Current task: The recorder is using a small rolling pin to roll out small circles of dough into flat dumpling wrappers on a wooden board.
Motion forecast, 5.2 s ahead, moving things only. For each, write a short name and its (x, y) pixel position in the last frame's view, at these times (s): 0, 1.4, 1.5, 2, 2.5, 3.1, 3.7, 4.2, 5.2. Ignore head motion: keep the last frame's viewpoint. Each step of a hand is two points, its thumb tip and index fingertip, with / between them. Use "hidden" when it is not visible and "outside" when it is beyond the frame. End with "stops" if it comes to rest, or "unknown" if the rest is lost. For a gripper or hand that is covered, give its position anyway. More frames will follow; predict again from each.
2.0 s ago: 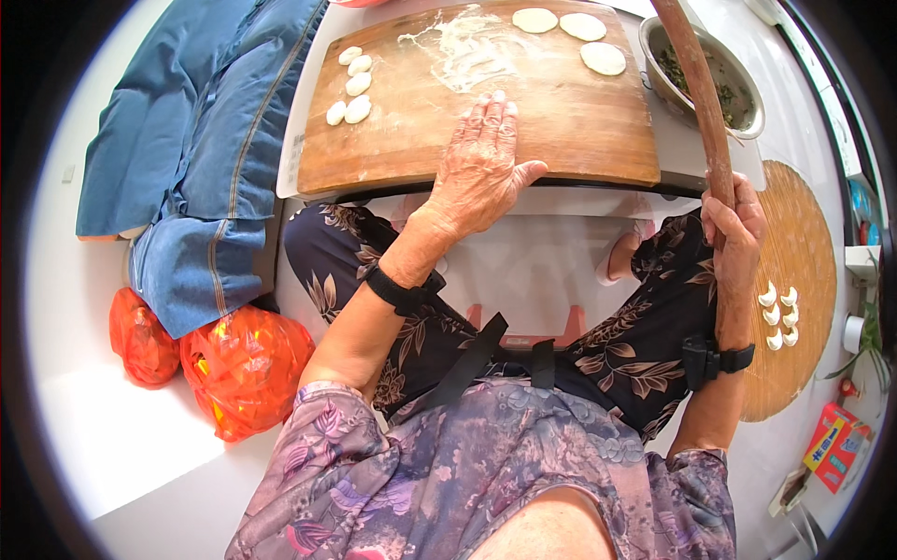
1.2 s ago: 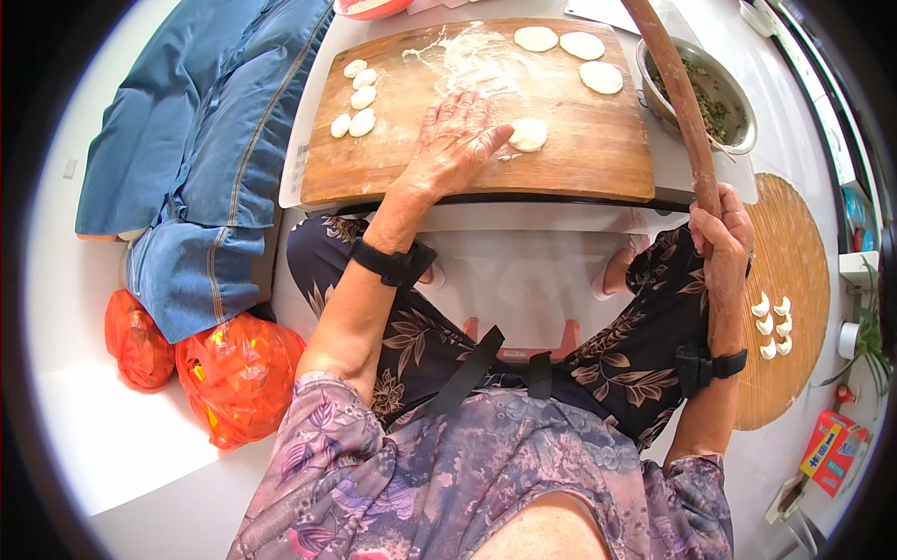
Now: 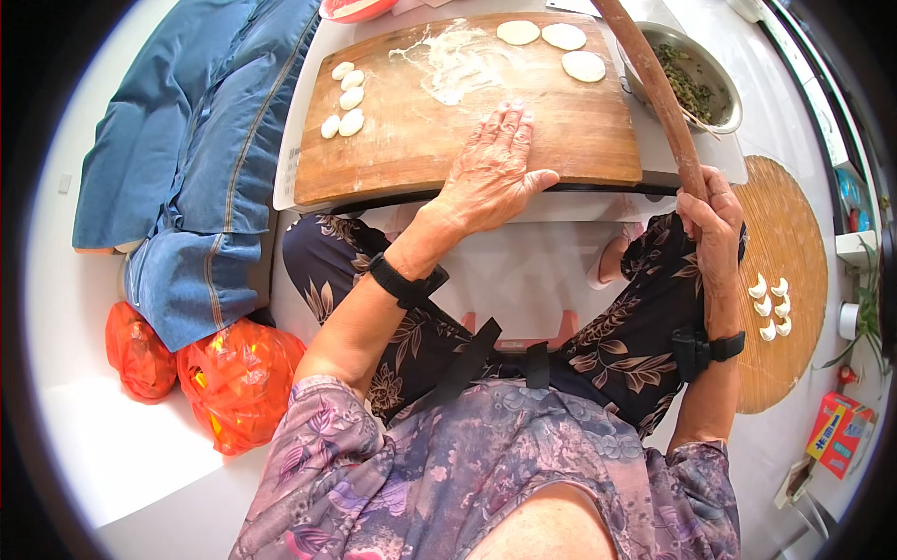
wooden rolling pin: (659, 87) (656, 98) (653, 95) (651, 101) (646, 113) (625, 123) (547, 166) (567, 141) (574, 147)
left hand: (551, 175)/(526, 115) (546, 163)/(525, 111) (553, 172)/(524, 110) (531, 158)/(525, 125) (545, 177)/(531, 124) (541, 195)/(537, 131) (477, 160)/(460, 101) (506, 133)/(496, 85) unknown
right hand: (686, 192)/(683, 170) (685, 197)/(681, 174) (683, 195)/(679, 174) (681, 197)/(678, 175) (682, 209)/(679, 186) (663, 229)/(662, 204) (609, 239)/(610, 214) (636, 193)/(651, 190) (645, 208)/(666, 205)

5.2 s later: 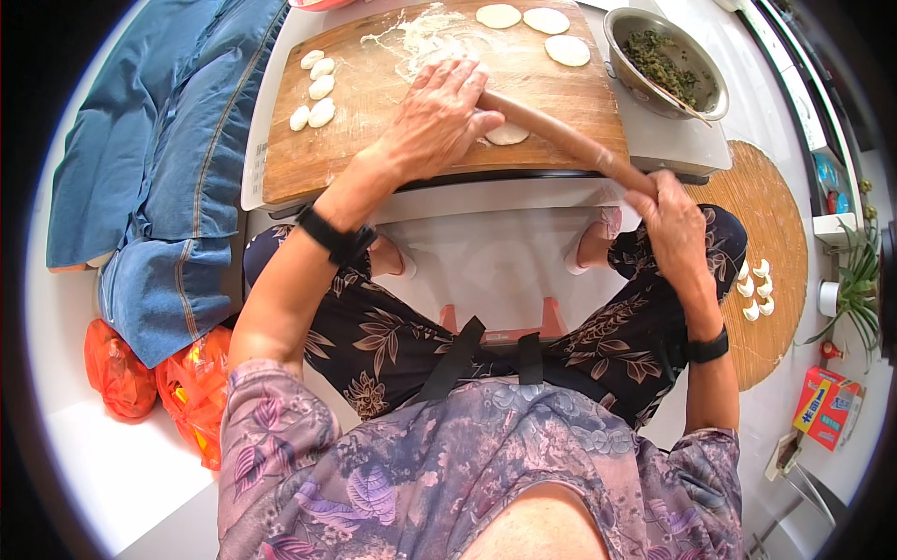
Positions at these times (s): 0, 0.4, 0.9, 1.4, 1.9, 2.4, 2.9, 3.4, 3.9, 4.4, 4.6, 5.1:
wooden rolling pin: (558, 133) (542, 167) (539, 166) (544, 154) (556, 140) (543, 166) (554, 111) (561, 117) (533, 157) (546, 139) (545, 149) (552, 146)
right hand: (632, 194)/(653, 191) (606, 243)/(627, 230) (605, 248)/(625, 228) (617, 217)/(636, 203) (629, 197)/(649, 188) (610, 223)/(617, 197) (600, 202)/(613, 175) (603, 206)/(615, 182) (587, 227)/(594, 205) (603, 194)/(621, 192) (596, 213)/(613, 208) (607, 205)/(632, 208)

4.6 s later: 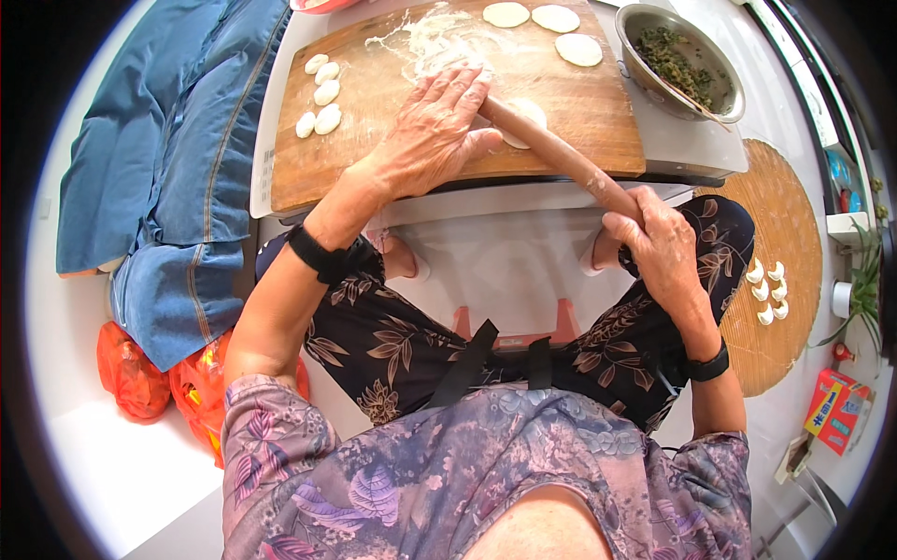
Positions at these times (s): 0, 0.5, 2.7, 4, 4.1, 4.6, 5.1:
wooden rolling pin: (558, 153) (565, 149) (563, 99) (603, 86) stops
left hand: (497, 136)/(485, 76) (504, 132)/(490, 74) (520, 91)/(499, 25) (555, 189)/(542, 116) (557, 188)/(542, 116) (563, 184)/(554, 116) (518, 148)/(484, 93)
right hand: (612, 219)/(629, 213) (623, 210)/(649, 213) (606, 179)/(608, 182) (631, 165)/(622, 165) (631, 166)/(623, 166) stops

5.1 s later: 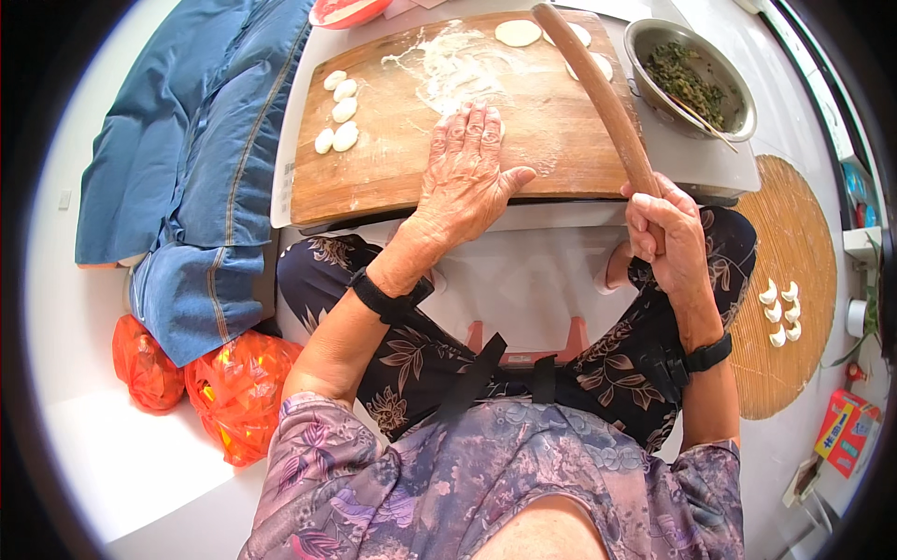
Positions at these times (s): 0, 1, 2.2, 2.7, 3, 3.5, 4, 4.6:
left hand: (528, 170)/(495, 115) (494, 170)/(472, 118) (559, 186)/(524, 126) (560, 188)/(533, 126) (559, 188)/(531, 122) (546, 196)/(516, 130) (558, 168)/(505, 112) (514, 120)/(489, 81)

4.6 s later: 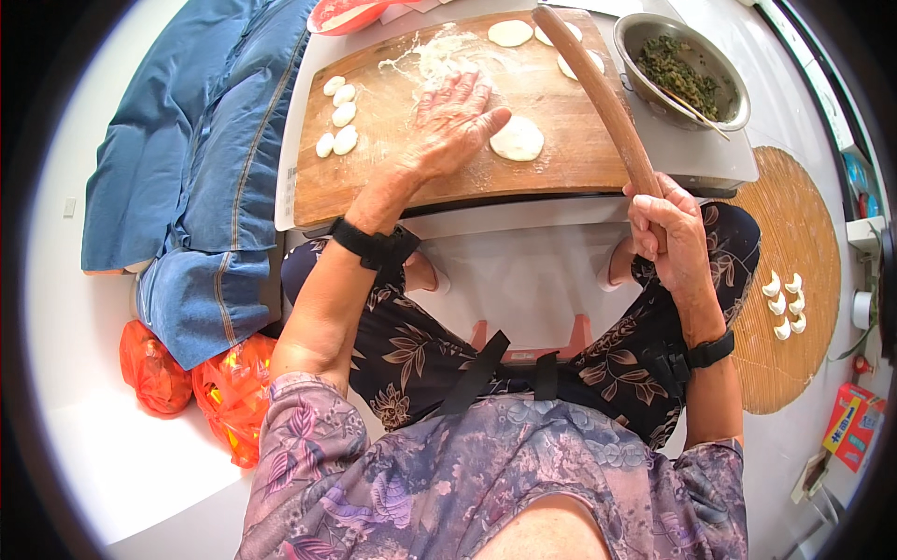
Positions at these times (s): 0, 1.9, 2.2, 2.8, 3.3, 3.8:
wooden rolling pin: (610, 109) (608, 115) (610, 117) (584, 140) (553, 181) (572, 156)
left hand: (509, 119)/(485, 82) (545, 194)/(538, 136) (546, 195)/(523, 133) (498, 142)/(453, 84) (487, 168)/(472, 110) unknown
right hand: (642, 197)/(633, 191) (639, 200)/(632, 196) (641, 201)/(633, 198) (632, 236)/(636, 223) (608, 247)/(616, 229) (635, 212)/(661, 213)

